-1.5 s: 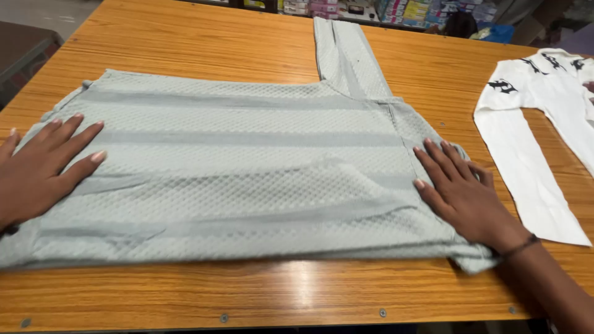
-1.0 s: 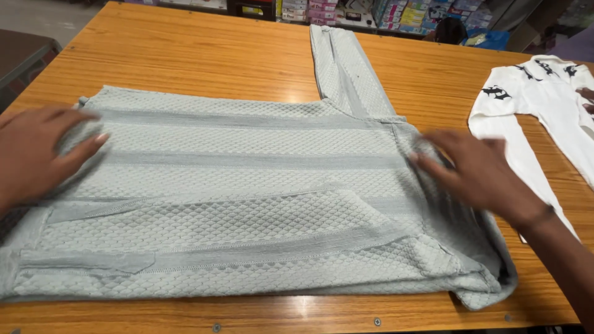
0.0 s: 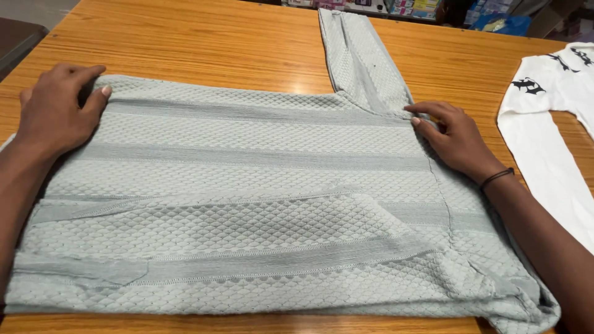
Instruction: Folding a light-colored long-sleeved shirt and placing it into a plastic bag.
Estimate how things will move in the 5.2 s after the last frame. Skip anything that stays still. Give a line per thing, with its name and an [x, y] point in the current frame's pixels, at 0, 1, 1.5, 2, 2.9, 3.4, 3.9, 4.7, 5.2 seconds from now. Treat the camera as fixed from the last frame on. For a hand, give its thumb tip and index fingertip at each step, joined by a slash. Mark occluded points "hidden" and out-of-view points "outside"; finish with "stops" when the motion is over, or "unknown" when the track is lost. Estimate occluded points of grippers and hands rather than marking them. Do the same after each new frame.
light gray textured long-sleeved shirt: [260, 176] [264, 172] [269, 174] [262, 197] [270, 218] [269, 215] [262, 224] [263, 231] [264, 229]
left hand: [106, 91]/[99, 75] [60, 57]/[62, 59] [48, 46]/[46, 35] outside outside outside outside outside [191, 253]/[195, 183]
right hand: [413, 123]/[407, 110] [440, 104]/[442, 86] [455, 88]/[461, 74] [522, 122]/[528, 93] [521, 229]/[528, 195] [569, 197]/[587, 194] [529, 257]/[545, 221] [506, 297]/[507, 254] [312, 283]/[310, 213]

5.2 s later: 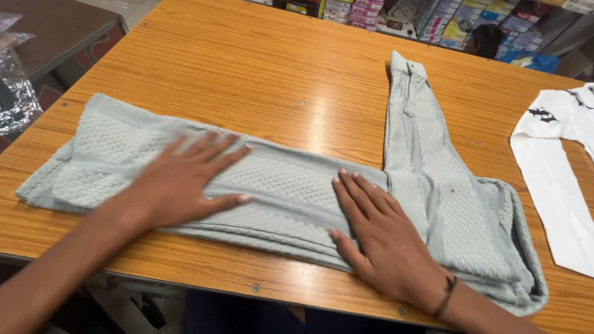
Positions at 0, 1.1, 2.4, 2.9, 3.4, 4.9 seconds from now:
light gray textured long-sleeved shirt: [292, 199] [292, 199] [355, 235] [305, 202] [298, 196] [300, 214]
left hand: [240, 199]/[247, 148] [144, 146]/[141, 124] [494, 123]/outside unknown
right hand: [335, 234]/[341, 180] [418, 125]/[425, 107] [527, 224]/outside [494, 263]/[486, 210] [480, 263]/[464, 241] [379, 296]/[385, 248]

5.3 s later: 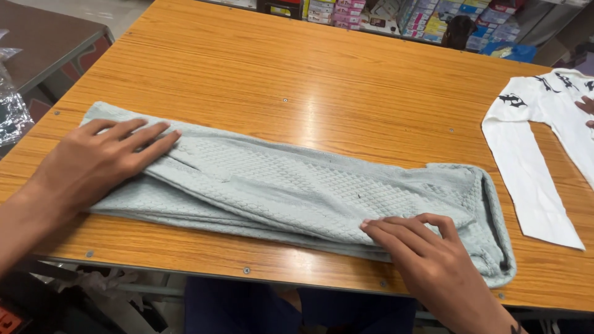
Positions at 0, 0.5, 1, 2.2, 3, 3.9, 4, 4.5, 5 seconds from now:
left hand: [138, 151]/[171, 132] [124, 177]/[163, 146] [154, 163]/[157, 136] [163, 155]/[166, 145] [157, 153]/[165, 141] stops
right hand: [393, 251]/[368, 224] [385, 264]/[356, 232] [417, 205]/[408, 183] [362, 214]/[415, 145] [367, 215]/[364, 185] [386, 330]/[379, 320] [376, 328]/[371, 321] [363, 241]/[358, 210] [394, 301]/[381, 284]

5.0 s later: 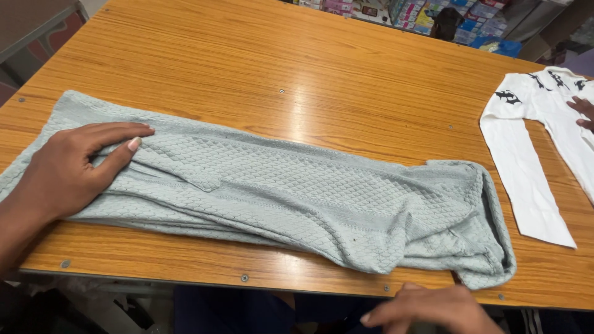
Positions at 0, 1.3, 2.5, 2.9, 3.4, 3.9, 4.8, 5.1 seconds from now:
left hand: [138, 150]/[145, 139] [134, 150]/[142, 139] [132, 154]/[139, 142] [132, 150]/[138, 138] [135, 152]/[141, 141] [134, 147]/[141, 135] [134, 146]/[135, 133] [125, 143]/[132, 130]
right hand: [394, 314]/[380, 296] [387, 302]/[392, 298] [391, 293]/[390, 284] [357, 247]/[352, 230] [357, 247]/[354, 239] [494, 222]/[486, 210] [431, 297]/[428, 284] [440, 200]/[435, 184]

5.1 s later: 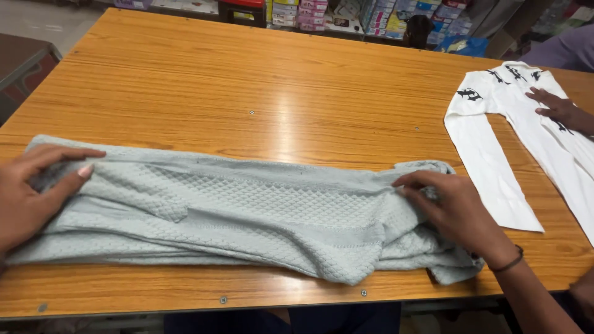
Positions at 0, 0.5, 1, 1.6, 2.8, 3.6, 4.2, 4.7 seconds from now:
light gray textured long-sleeved shirt: [251, 212] [252, 212] [253, 213] [240, 145] [301, 141] [301, 131] stops
left hand: [90, 169]/[97, 155] [95, 168]/[91, 147] [105, 199]/[109, 163] [120, 190]/[108, 151] [334, 253]/[333, 203] [288, 176]/[296, 139] [282, 180]/[287, 137] [282, 195]/[295, 150]
right hand: [404, 196]/[399, 180] [390, 185]/[388, 172] [378, 260]/[363, 249] [374, 140]/[341, 120] [335, 169]/[317, 152] [328, 200]/[312, 181] [336, 196]/[327, 187] [336, 185]/[328, 178]

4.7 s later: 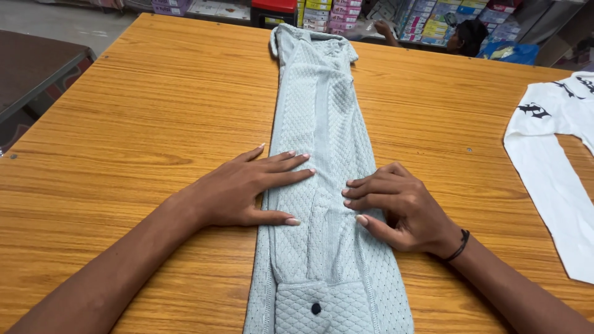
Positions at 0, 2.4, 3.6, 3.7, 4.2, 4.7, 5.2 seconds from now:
right hand: [360, 218]/[351, 208] [301, 74]/[299, 51] [312, 101]/[310, 70] [326, 86]/[325, 60] [363, 72]/[350, 74] [359, 73]/[347, 75] [331, 101]/[322, 78]

